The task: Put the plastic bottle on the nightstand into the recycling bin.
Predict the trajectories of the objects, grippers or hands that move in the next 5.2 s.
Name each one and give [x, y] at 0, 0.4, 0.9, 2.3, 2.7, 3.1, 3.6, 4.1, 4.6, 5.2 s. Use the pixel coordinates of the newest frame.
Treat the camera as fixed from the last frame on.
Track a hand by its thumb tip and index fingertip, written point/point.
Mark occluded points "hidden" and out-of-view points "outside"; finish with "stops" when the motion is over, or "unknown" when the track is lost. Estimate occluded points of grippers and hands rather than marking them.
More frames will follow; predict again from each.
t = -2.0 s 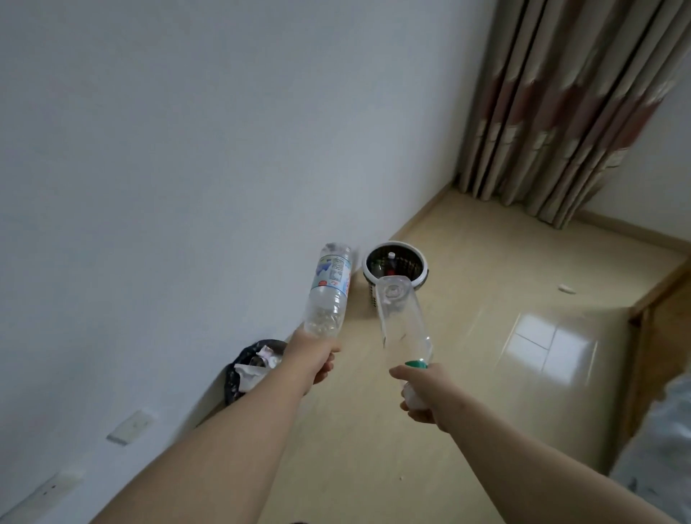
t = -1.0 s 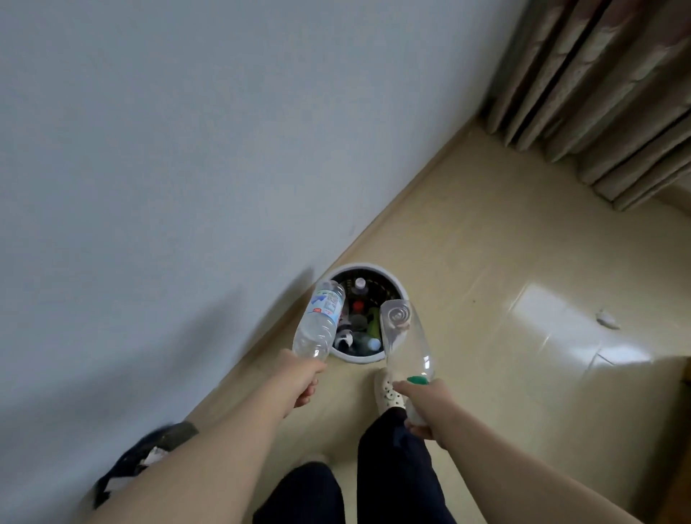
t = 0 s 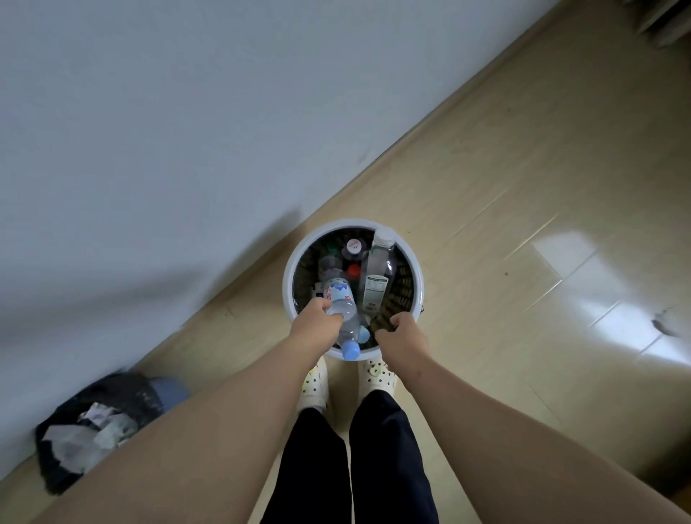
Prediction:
left hand: [339, 312]/[332, 301] [299, 289]/[305, 292] unknown
right hand: [381, 331]/[387, 319] [359, 312]/[359, 315] unknown

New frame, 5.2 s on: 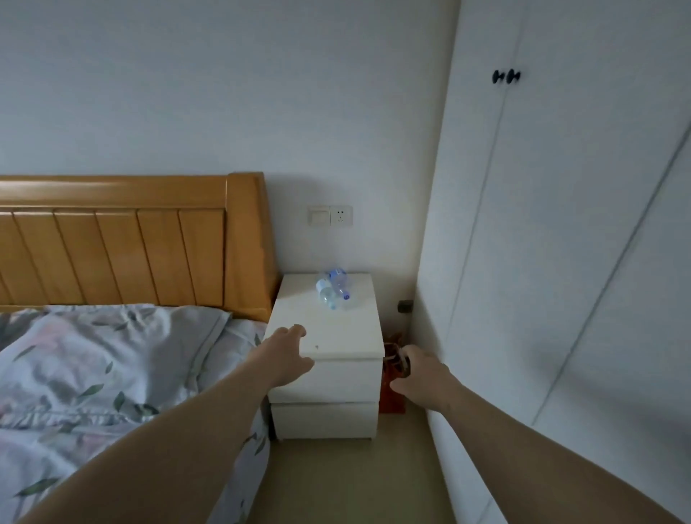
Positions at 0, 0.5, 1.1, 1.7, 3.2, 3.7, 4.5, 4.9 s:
clear bottle with pale blue and white label: [326, 292] [326, 292] [326, 292] [319, 287] outside hidden hidden hidden
clear bottle with purple cap and blue label: [339, 282] [339, 282] [339, 282] [340, 278] outside hidden hidden hidden
left hand: [313, 359]/[305, 330] [319, 299]/[312, 295] [335, 297]/[319, 305] [331, 303]/[326, 299] outside unknown
right hand: [392, 382]/[397, 354] [359, 318]/[368, 311] [354, 298]/[358, 301] [338, 293]/[339, 291] outside unknown

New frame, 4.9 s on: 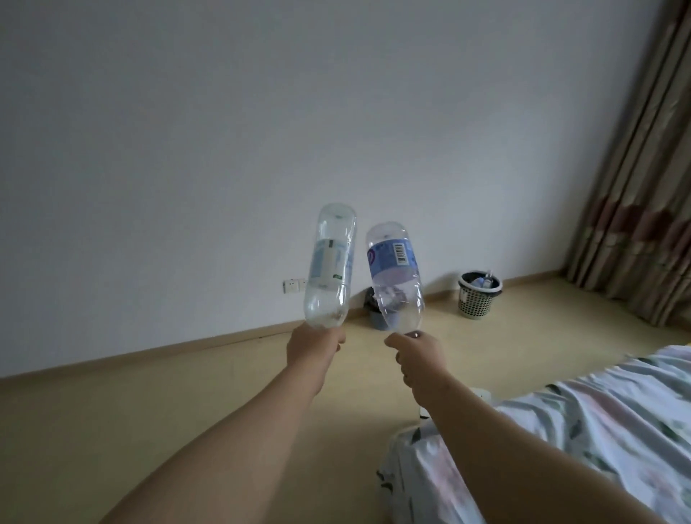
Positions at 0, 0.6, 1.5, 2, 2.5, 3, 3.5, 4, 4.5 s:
clear bottle with pale blue and white label: [330, 266] [369, 221] [415, 210] [448, 192] [480, 193] [513, 203] [486, 229] [481, 263] [478, 279]
clear bottle with purple cap and blue label: [394, 276] [418, 237] [443, 219] [471, 196] [499, 196] [531, 210] [507, 230] [495, 259] [491, 276]
left hand: [339, 335]/[337, 335] [373, 259]/[370, 258] [411, 230]/[410, 228] [444, 207]/[442, 207] [474, 206]/[472, 205] [512, 215]/[511, 213] [490, 236]/[489, 235] [482, 262]/[473, 265] [485, 282]/[472, 282]
right hand: [387, 343]/[398, 348] [409, 273]/[414, 273] [433, 240]/[434, 239] [462, 214]/[464, 212] [489, 211]/[490, 210] [523, 223]/[526, 222] [507, 238]/[510, 236] [496, 262]/[500, 262] [490, 279]/[495, 276]

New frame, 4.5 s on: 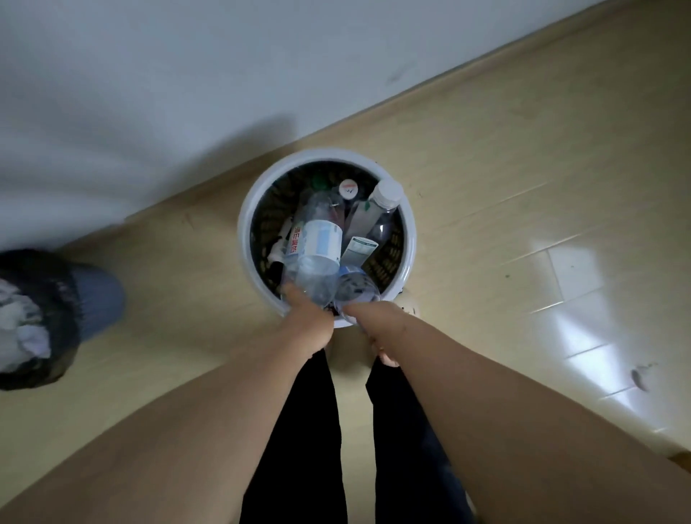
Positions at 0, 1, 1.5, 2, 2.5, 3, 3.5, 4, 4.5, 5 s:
clear bottle with purple cap and blue label: [355, 290] [384, 274] stops
small crumpled white tissue: [642, 377] [642, 377] [642, 377] [642, 377] [615, 397] [659, 446] outside hidden outside outside
left hand: [323, 308]/[282, 281] [489, 454]/[478, 435] [669, 448]/[666, 446] [601, 403]/[612, 407] [597, 394]/[610, 400] [662, 441]/[663, 443] outside unknown
right hand: [347, 304]/[365, 311] [512, 459]/[505, 463] outside [669, 403]/[663, 381] [625, 402]/[617, 399] [660, 456]/[672, 471] outside unknown

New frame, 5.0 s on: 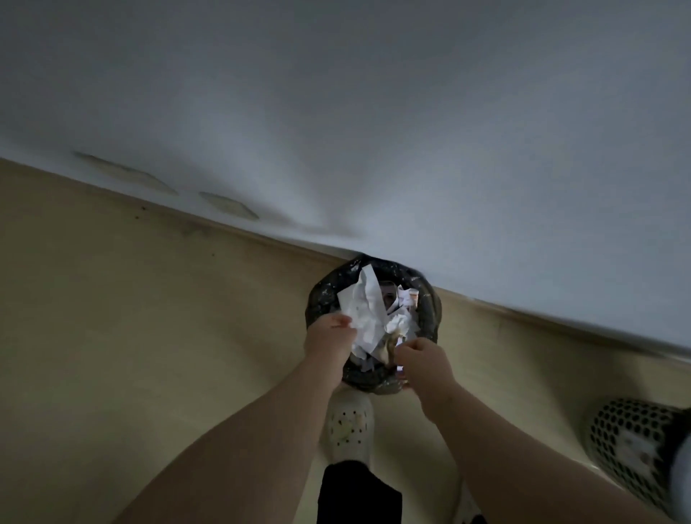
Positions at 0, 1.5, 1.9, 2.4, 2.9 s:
white-rimmed perforated recycling basket: [646, 454] [646, 454] [672, 450] [637, 437] [504, 355]
left hand: [355, 330]/[353, 318] outside/[685, 518] outside/[677, 507] [634, 467]/[613, 470] [455, 406]/[452, 401]
right hand: [399, 354]/[397, 361] outside outside outside [509, 452]/[510, 456]

